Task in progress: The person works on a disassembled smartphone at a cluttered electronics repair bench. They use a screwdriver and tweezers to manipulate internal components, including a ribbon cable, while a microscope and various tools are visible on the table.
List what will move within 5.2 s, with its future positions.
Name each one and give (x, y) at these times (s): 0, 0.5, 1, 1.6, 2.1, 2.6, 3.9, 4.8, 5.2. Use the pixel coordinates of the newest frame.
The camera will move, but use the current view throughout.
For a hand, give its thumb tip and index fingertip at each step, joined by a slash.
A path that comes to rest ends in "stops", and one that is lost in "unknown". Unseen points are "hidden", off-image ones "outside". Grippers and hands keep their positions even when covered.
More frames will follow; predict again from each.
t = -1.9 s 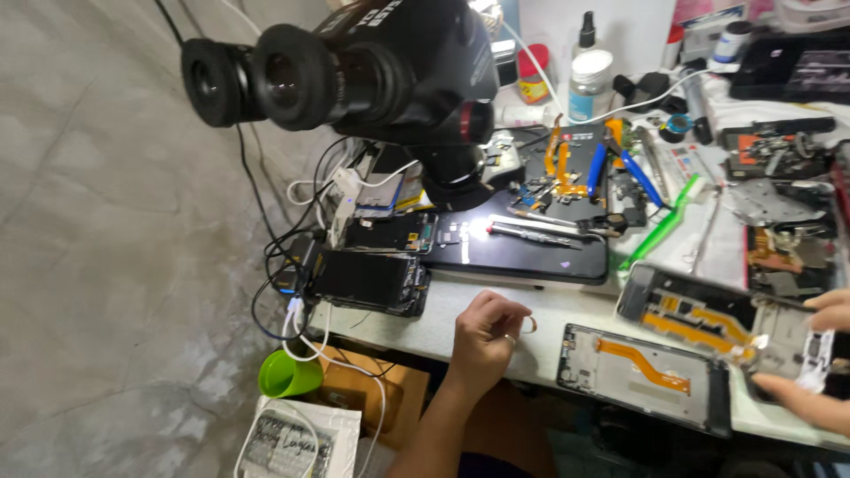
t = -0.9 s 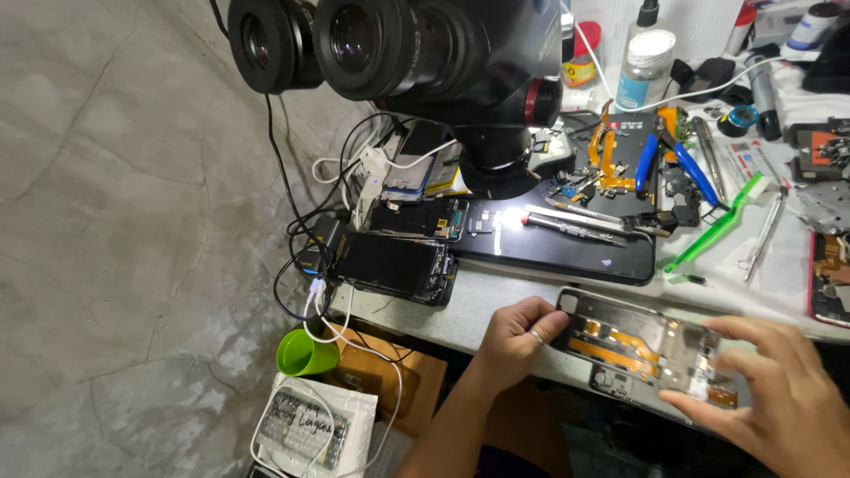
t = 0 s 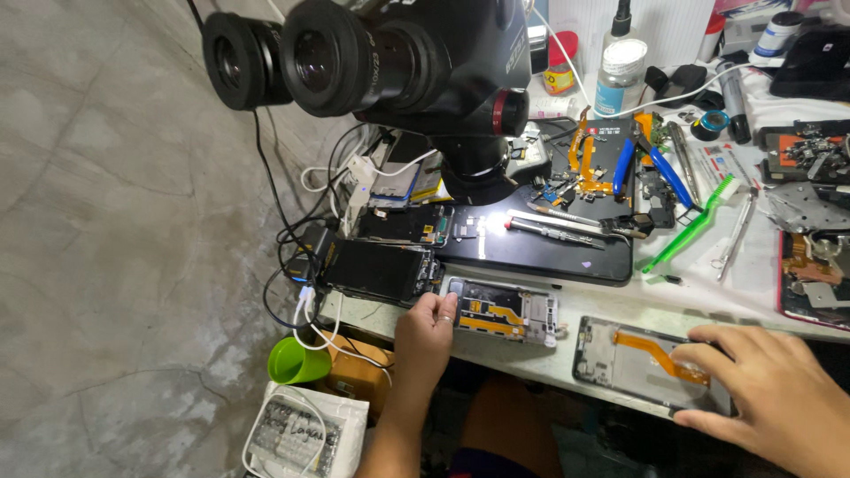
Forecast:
silver phone frame with orange flex cables: (501, 312) (517, 316) (532, 296) stops
left hand: (454, 296)/(451, 317) (525, 345)/(520, 324) (536, 325)/(523, 319) (728, 257)/(723, 246) (758, 225)/(737, 225) (761, 228)/(736, 227) (751, 247)/(744, 233) (606, 357)/(607, 353) (568, 264)/(578, 247)
right hand: (686, 416)/(683, 352) (680, 400)/(686, 342) (722, 370)/(722, 336) (797, 315)/(813, 310) (822, 301)/(837, 307) (830, 300)/(838, 300) outside (828, 153)/outside (736, 379)/(781, 396)

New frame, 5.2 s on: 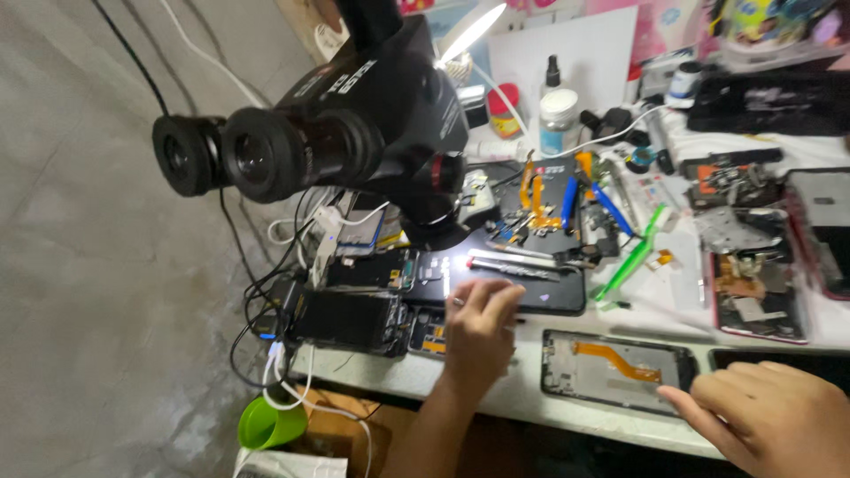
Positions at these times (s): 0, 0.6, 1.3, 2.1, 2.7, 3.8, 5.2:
black phone frame with orange ribbon cable: (619, 373) (619, 373) (619, 373) (619, 373) (616, 379) (676, 311) (655, 336)
red-capped precision screwdriver: (513, 268) (520, 290) (605, 353) (605, 351) (505, 310) (561, 355) (588, 363)
left hand: (512, 306)/(518, 291) (521, 297)/(526, 288) (594, 376)/(609, 356) (591, 359)/(582, 337) (496, 313)/(482, 290) (578, 343)/(584, 324) (624, 366)/(626, 370)
right hand: (674, 402)/(712, 414) (664, 376)/(669, 361) (637, 365)/(637, 349) (671, 357)/(654, 348) (666, 410)/(666, 345) (703, 338)/(678, 329) (697, 334)/(698, 323)

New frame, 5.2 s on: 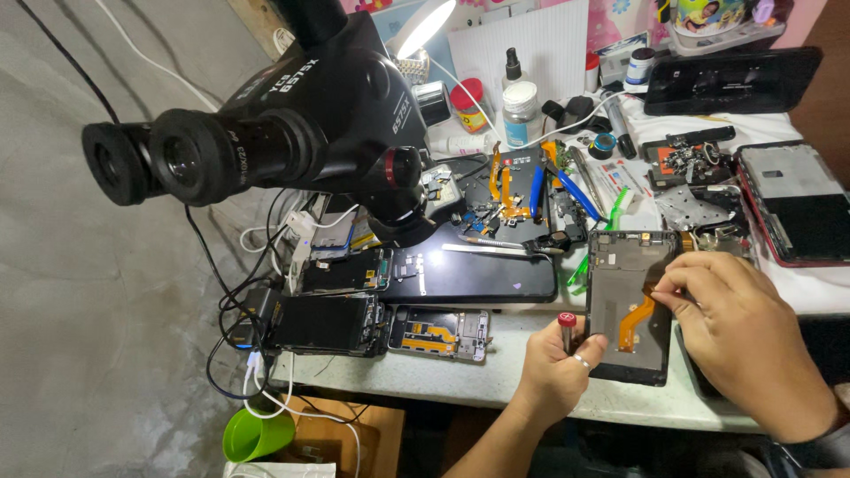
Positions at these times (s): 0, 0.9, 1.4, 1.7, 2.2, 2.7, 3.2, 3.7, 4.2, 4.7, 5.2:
black phone frame with orange ribbon cable: (630, 307) (625, 296) (614, 291) (614, 294) (616, 294) (612, 296) (594, 289) (600, 290) (604, 298) (624, 316) (624, 320)
red-capped precision screwdriver: (568, 339) (572, 330) (561, 324) (559, 327) (567, 333) (567, 340) (551, 335) (556, 334) (560, 337) (564, 336) (558, 332)
left hand: (603, 339)/(605, 342) (605, 330)/(603, 336) (595, 323)/(599, 323) (594, 324)/(600, 328) (598, 329)/(606, 325) (599, 335)/(608, 326) (582, 326)/(593, 316) (585, 327)/(594, 319) (591, 331)/(598, 325) (595, 333)/(605, 331) (588, 328)/(596, 331)
right hand: (668, 301)/(667, 290) (654, 371)/(662, 365) (651, 408)/(662, 405) (660, 445)/(665, 431) (656, 350)/(669, 358) (616, 340)/(631, 334) (602, 350)/(616, 345) (611, 369)/(598, 330) (635, 378)/(617, 344) (641, 352)/(632, 327) (665, 375)/(645, 359)

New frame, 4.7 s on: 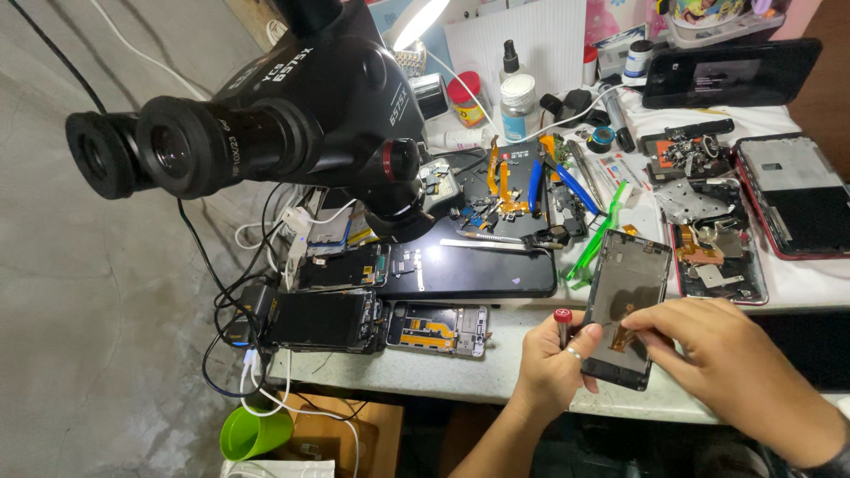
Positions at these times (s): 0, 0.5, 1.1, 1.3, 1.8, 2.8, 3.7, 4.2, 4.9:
black phone frame with orange ribbon cable: (624, 309) (622, 313) (603, 361) (600, 352) (608, 336) (645, 323) (590, 355) (597, 342) (610, 342)
red-capped precision screwdriver: (563, 331) (558, 326) (550, 316) (551, 308) (485, 329) (470, 337) (477, 336) (488, 356) (508, 328)
left hand: (595, 327)/(605, 325) (587, 322)/(596, 325) (571, 337)/(571, 331) (577, 328)/(564, 315) (498, 300)/(522, 312) (453, 306)/(491, 317) (453, 304)/(487, 303) (473, 324)/(499, 316) (502, 311)/(491, 286)
right hand: (642, 346)/(632, 321) (665, 368)/(644, 353) (619, 429)/(604, 377) (608, 407)/(602, 364) (611, 378)/(616, 344) (643, 367)/(646, 333) (580, 398)/(579, 356) (592, 382)/(588, 348) (558, 373)/(546, 343)

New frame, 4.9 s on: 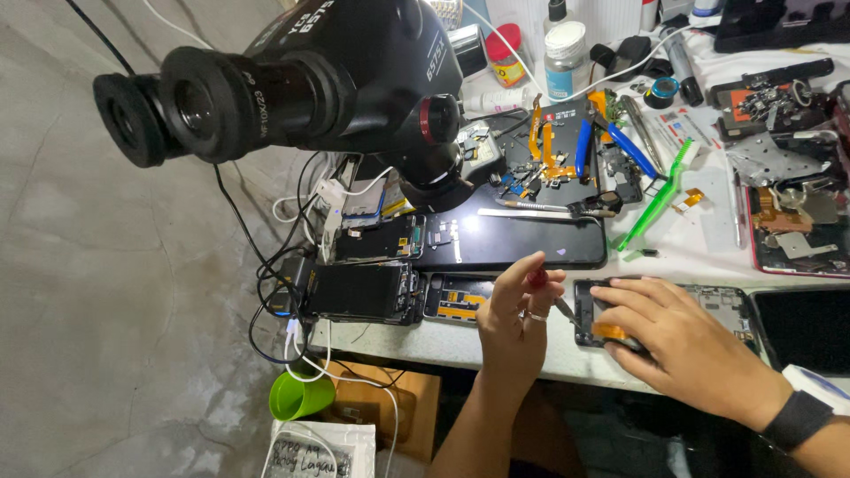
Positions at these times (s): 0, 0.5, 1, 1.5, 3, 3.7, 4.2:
red-capped precision screwdriver: (558, 303) (561, 286) (569, 285) (572, 283) (588, 278) stops
left hand: (551, 285)/(539, 258) (561, 273)/(548, 260) (571, 272)/(564, 258) (579, 272)/(575, 257) (585, 276)/(581, 260) (595, 279)/(592, 261) (588, 274)/(585, 253)
right hand: (612, 352)/(598, 320) (615, 350)/(605, 325) (616, 351)/(606, 326) (615, 352)/(605, 326) (589, 309)/(590, 293) stops

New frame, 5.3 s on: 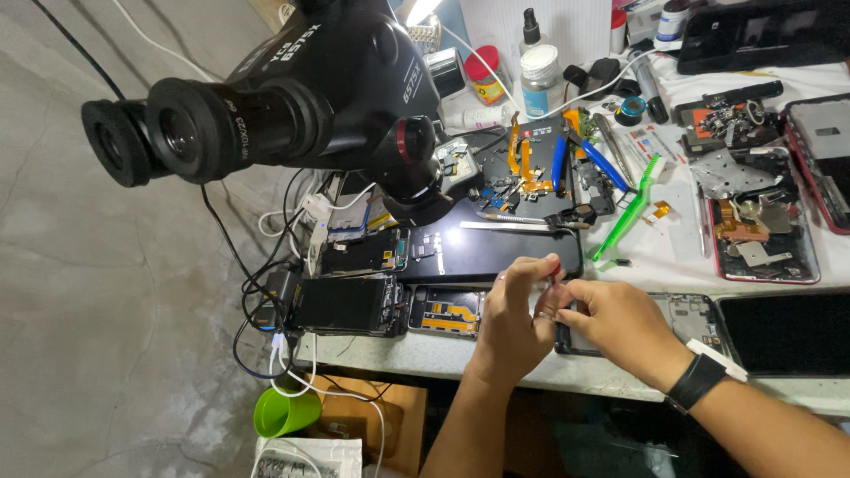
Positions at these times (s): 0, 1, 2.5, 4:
red-capped precision screwdriver: (556, 289) (546, 292) (531, 289) (532, 282)
left hand: (556, 284)/(549, 261) (553, 290)/(540, 261) (545, 288)/(514, 261) (533, 282)/(505, 259)

